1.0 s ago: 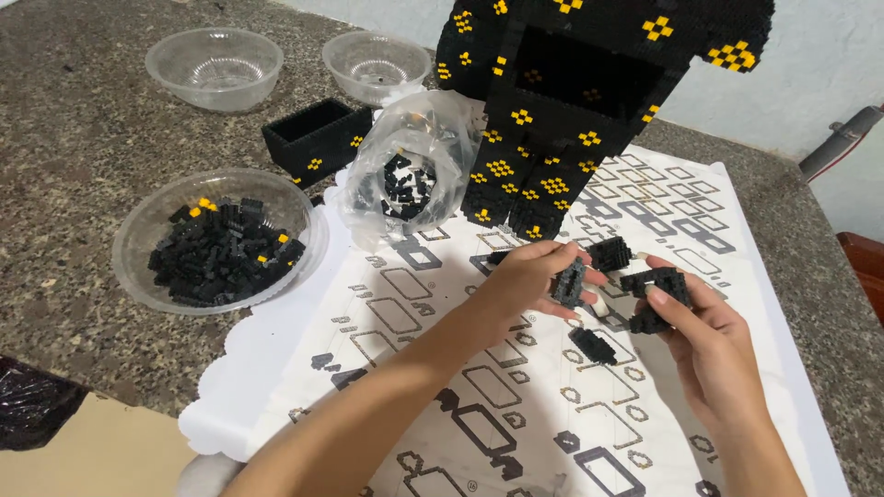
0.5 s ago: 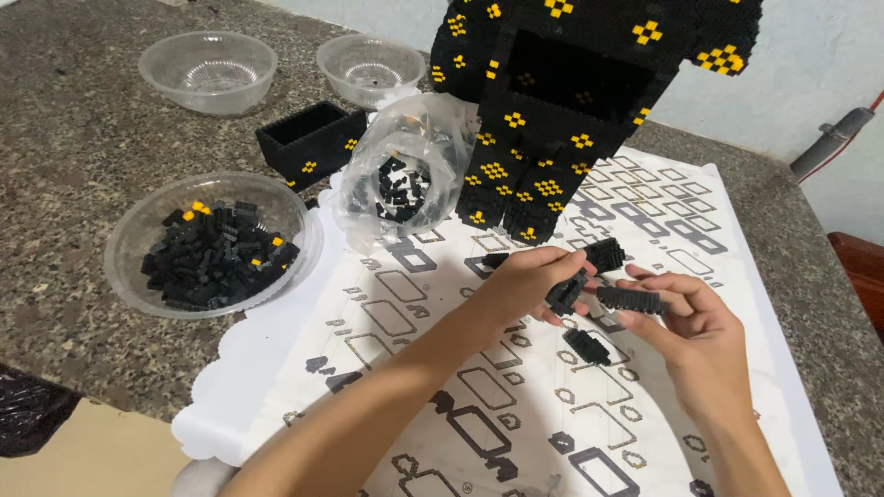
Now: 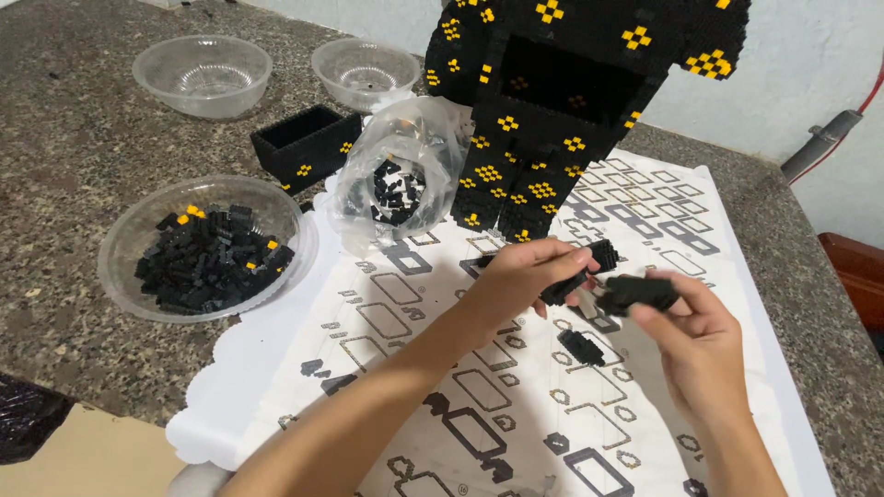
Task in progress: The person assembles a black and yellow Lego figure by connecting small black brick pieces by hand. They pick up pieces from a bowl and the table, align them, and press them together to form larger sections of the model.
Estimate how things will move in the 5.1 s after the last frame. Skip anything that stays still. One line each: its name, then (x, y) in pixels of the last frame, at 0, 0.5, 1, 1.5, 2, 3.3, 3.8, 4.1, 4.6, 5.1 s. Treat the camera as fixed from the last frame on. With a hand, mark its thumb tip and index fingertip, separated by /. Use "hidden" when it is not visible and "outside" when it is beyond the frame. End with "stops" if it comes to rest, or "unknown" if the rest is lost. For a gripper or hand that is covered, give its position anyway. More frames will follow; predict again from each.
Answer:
small flat black brick section: (562, 287) (562, 282) (560, 283) (558, 277) (544, 271) (542, 270) (567, 303) (573, 324) (555, 331) (568, 330)
U-shaped black brick assembly: (637, 294) (635, 299) (629, 300) (630, 298) (641, 295) (646, 291) (662, 285) (667, 284) (692, 279) (697, 282)
left hand: (585, 257)/(596, 272) (605, 296)/(600, 289) (597, 293)/(591, 300) (598, 287)/(598, 289) (548, 221)/(591, 255) (550, 286)/(548, 265) (550, 310)/(559, 305) (575, 340)/(558, 329) (541, 276)/(545, 263) (564, 335)/(575, 329)
right hand: (636, 314)/(650, 275) (652, 296)/(637, 262) (636, 304)/(644, 263) (637, 302)/(643, 263) (655, 288)/(651, 257) (661, 285)/(658, 255) (678, 278)/(674, 257) (683, 277)/(678, 256) (714, 274)/(708, 258) (720, 275)/(715, 258)

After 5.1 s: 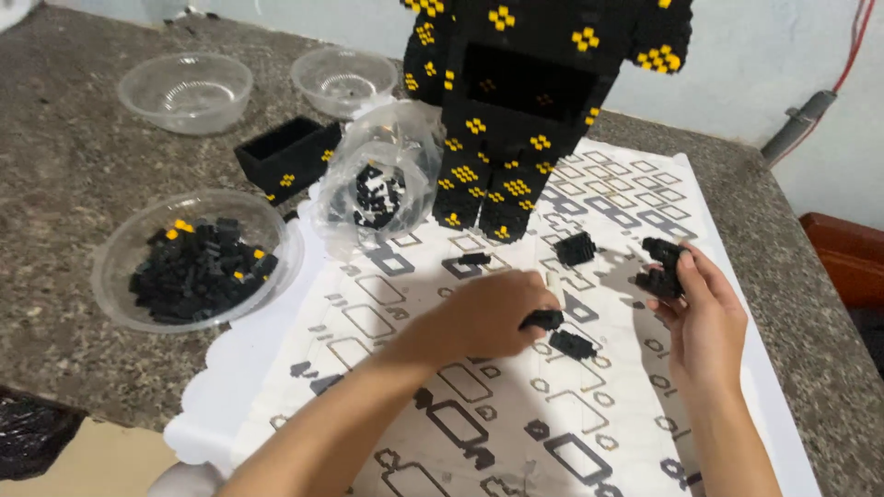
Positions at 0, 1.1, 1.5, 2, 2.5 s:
small flat black brick section: (543, 320) (519, 254) (515, 249) (523, 250) (531, 257)
U-shaped black brick assembly: (663, 268) (609, 281) (619, 283) stops
left hand: (538, 326)/(549, 319) (514, 230)/(533, 221) (483, 205)/(533, 215) (478, 203)/(532, 212) (482, 207)/(543, 221)
right hand: (682, 261)/(680, 245) (628, 270)/(618, 250) (640, 269)/(627, 262) stops

